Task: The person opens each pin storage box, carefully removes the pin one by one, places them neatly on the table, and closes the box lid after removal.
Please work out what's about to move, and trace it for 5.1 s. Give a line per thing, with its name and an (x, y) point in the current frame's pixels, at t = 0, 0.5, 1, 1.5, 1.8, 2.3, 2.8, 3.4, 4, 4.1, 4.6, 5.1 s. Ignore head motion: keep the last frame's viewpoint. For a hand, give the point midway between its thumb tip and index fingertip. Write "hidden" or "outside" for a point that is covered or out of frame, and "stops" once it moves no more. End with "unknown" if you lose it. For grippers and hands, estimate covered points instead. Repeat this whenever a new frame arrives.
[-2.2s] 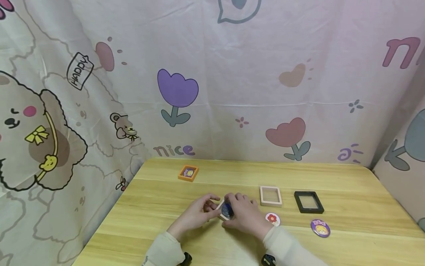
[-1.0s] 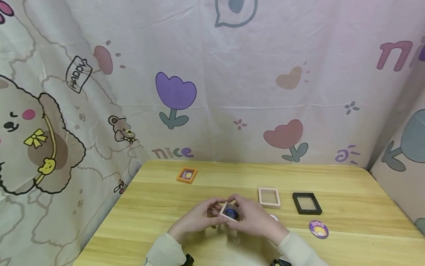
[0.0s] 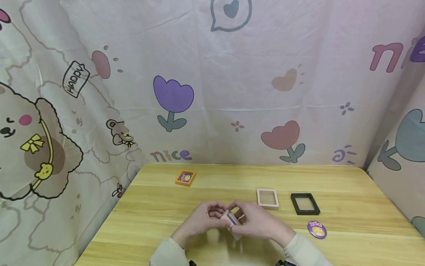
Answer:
pale pink pin storage box: (232, 223) (233, 223) (237, 228) (237, 228) (236, 226) (234, 217) (234, 212) (234, 209) (237, 209) (237, 209) (237, 209) (235, 206)
dark blue round pin: (232, 219) hidden hidden hidden hidden (235, 216) (234, 211) (234, 209) (238, 212) (238, 212) (238, 211) (236, 209)
left hand: (226, 219) (227, 218) (229, 227) (229, 227) (229, 225) (225, 217) (224, 213) (225, 213) (228, 216) (228, 216) (226, 212) (225, 212)
right hand: (223, 222) (224, 221) (227, 229) (231, 231) (231, 226) (227, 219) (232, 216) (236, 203) (240, 196) stops

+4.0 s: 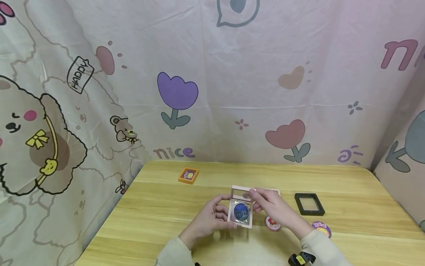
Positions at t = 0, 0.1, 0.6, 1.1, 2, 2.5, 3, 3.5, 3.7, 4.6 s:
pale pink pin storage box: (240, 208) (240, 209) (241, 208) (238, 205) (237, 202) (236, 201) (236, 201) (225, 200) (221, 199) (217, 197)
dark blue round pin: (241, 211) (241, 212) (241, 211) (239, 209) (237, 208) (237, 208) (237, 208) (243, 205) (243, 207) (236, 218)
left hand: (231, 215) (231, 215) (229, 211) (228, 211) (226, 209) (225, 209) (225, 209) (214, 205) (209, 204) (205, 202)
right hand: (244, 195) (244, 195) (244, 194) (245, 193) (235, 212) (231, 212) (230, 211) (236, 209) (237, 212) (229, 222)

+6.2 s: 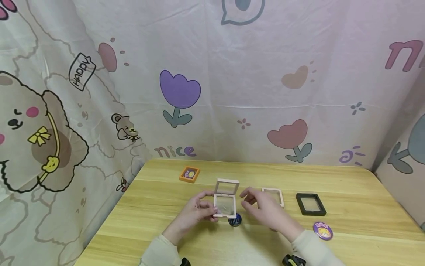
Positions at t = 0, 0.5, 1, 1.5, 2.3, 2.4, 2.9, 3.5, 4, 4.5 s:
pale pink pin storage box: (226, 200) (235, 205) (240, 206) (242, 206) (240, 207) stops
left hand: (214, 205) (223, 210) (229, 211) (229, 215) (228, 212) (228, 211) stops
right hand: (237, 202) (246, 192) (248, 194) (249, 194) (247, 196) (247, 197) (244, 205) (243, 211) stops

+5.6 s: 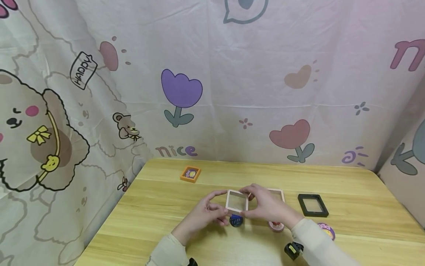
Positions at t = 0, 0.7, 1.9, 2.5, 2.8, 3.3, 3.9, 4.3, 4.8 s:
pale pink pin storage box: (237, 202) (238, 191) stops
left hand: (223, 203) (223, 207) (220, 207) (197, 188) (188, 184) (184, 182) (184, 180) (184, 180) (182, 183)
right hand: (237, 205) (238, 195) (235, 194) (227, 186) (214, 186) (201, 193) (198, 191) stops

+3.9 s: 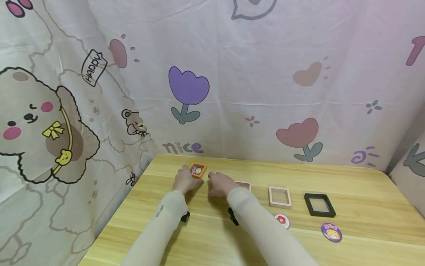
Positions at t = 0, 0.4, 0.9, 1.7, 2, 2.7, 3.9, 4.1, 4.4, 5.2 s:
orange pin storage box: (197, 171) (197, 171) (196, 173) (215, 186) (226, 193) (237, 194) (252, 213) (252, 215) (252, 220) (251, 215)
purple cartoon round pin: (197, 171) (197, 171) (195, 173) (215, 186) (225, 193) (236, 195) (251, 214) (251, 217) (252, 222) (250, 215)
left hand: (190, 177) (190, 177) (188, 180) (206, 191) (215, 198) (226, 196) (244, 215) (245, 217) (245, 221) (243, 217)
right hand: (204, 188) (205, 186) (206, 186) (216, 184) (221, 191) (231, 196) (247, 218) (251, 225) (256, 233) (245, 220)

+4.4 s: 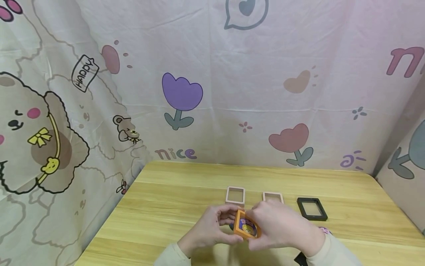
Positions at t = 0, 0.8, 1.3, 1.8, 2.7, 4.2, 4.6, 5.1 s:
orange pin storage box: (248, 225) (246, 220) (245, 218) (245, 217) (245, 214) (237, 202) stops
purple cartoon round pin: (248, 227) (246, 220) (245, 217) (244, 217) (244, 218) (237, 208) stops
left hand: (240, 227) (238, 222) (236, 220) (235, 219) (234, 217) (226, 209) stops
right hand: (251, 239) (240, 225) (240, 217) (240, 209) (243, 199) (239, 210) (235, 215) (234, 215)

